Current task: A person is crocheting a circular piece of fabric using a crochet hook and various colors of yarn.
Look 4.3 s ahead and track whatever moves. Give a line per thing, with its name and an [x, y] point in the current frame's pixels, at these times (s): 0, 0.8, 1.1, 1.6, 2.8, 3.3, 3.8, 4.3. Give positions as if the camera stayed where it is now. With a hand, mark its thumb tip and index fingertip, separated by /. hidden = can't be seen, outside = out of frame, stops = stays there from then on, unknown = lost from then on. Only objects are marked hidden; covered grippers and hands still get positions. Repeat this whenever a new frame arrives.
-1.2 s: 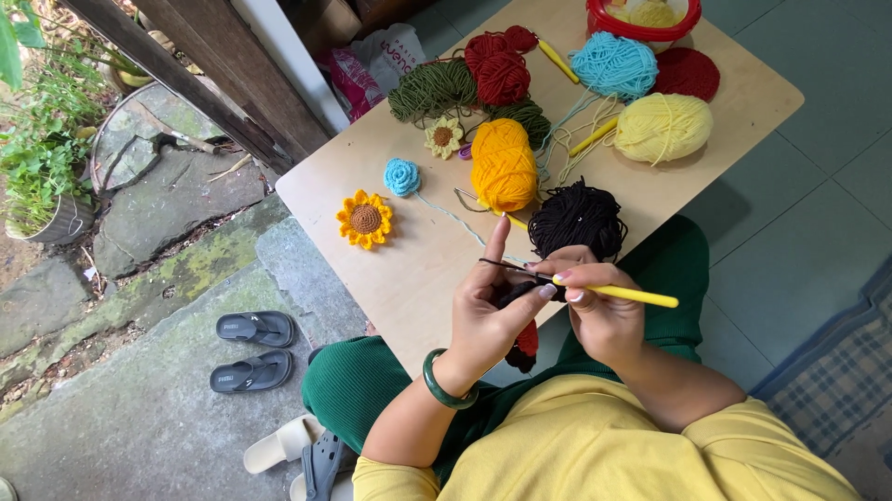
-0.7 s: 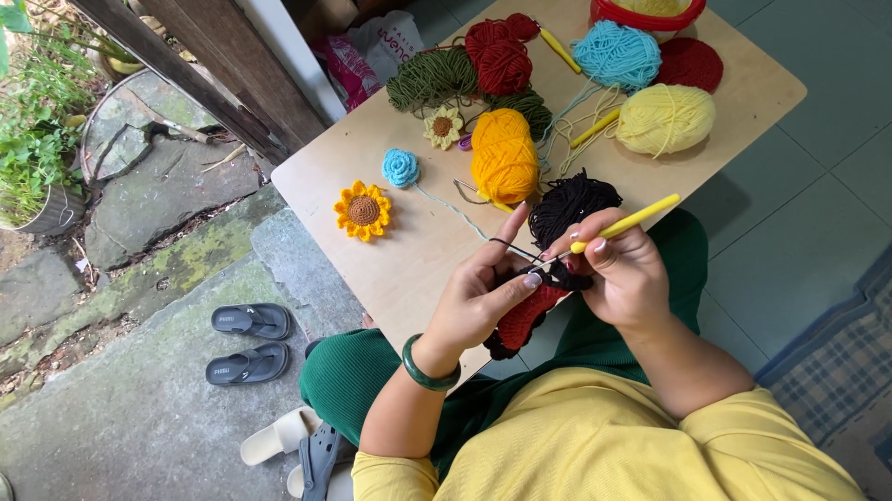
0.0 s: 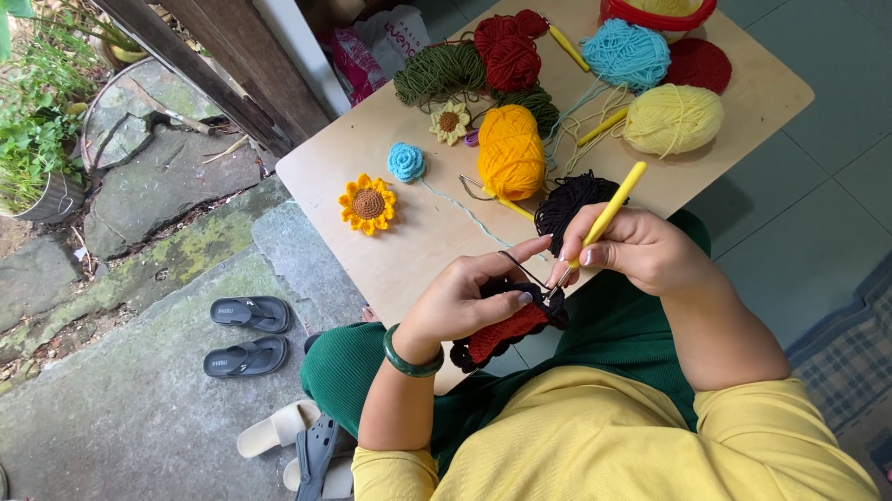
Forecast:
yellow-handled crochet hook: [604, 221] [616, 215] [611, 217] [607, 215] [609, 267] [628, 316] [655, 314] [646, 259]
red and black crochet piece: [505, 326] [502, 311] [499, 310] [498, 312] [502, 294] [534, 293] [537, 316] [516, 275]
left hand: [523, 297]/[546, 239] [520, 289]/[532, 266] [513, 284]/[525, 265] [516, 281]/[531, 264] [523, 252]/[507, 188] [544, 273]/[493, 184] [539, 281]/[519, 189] [524, 259]/[514, 190]
right hand: [577, 256]/[568, 259] [575, 241]/[564, 243] [571, 242]/[560, 244] [567, 249]/[557, 252] [554, 259]/[552, 252] [567, 285]/[570, 274] [594, 300]/[588, 288] [599, 267]/[587, 262]

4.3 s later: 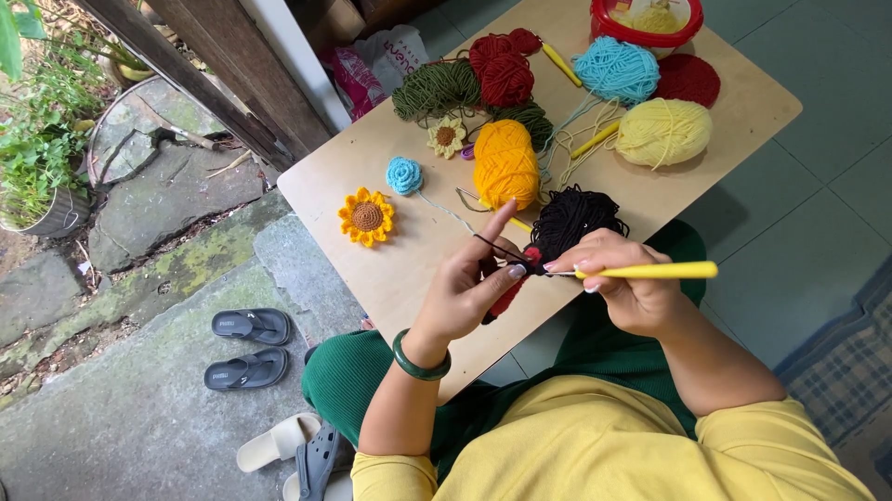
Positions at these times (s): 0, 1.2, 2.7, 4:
yellow-handled crochet hook: [636, 273] [625, 237] [598, 241] [597, 248]
red and black crochet piece: [510, 288] [536, 286] [511, 288] [514, 296]
left hand: [519, 272]/[508, 205] [529, 309]/[534, 217] [541, 280]/[474, 195] [547, 295]/[518, 204]
right hand: [590, 280]/[579, 276] [605, 239]/[589, 238] [583, 244]/[570, 245] [573, 261]/[565, 258]

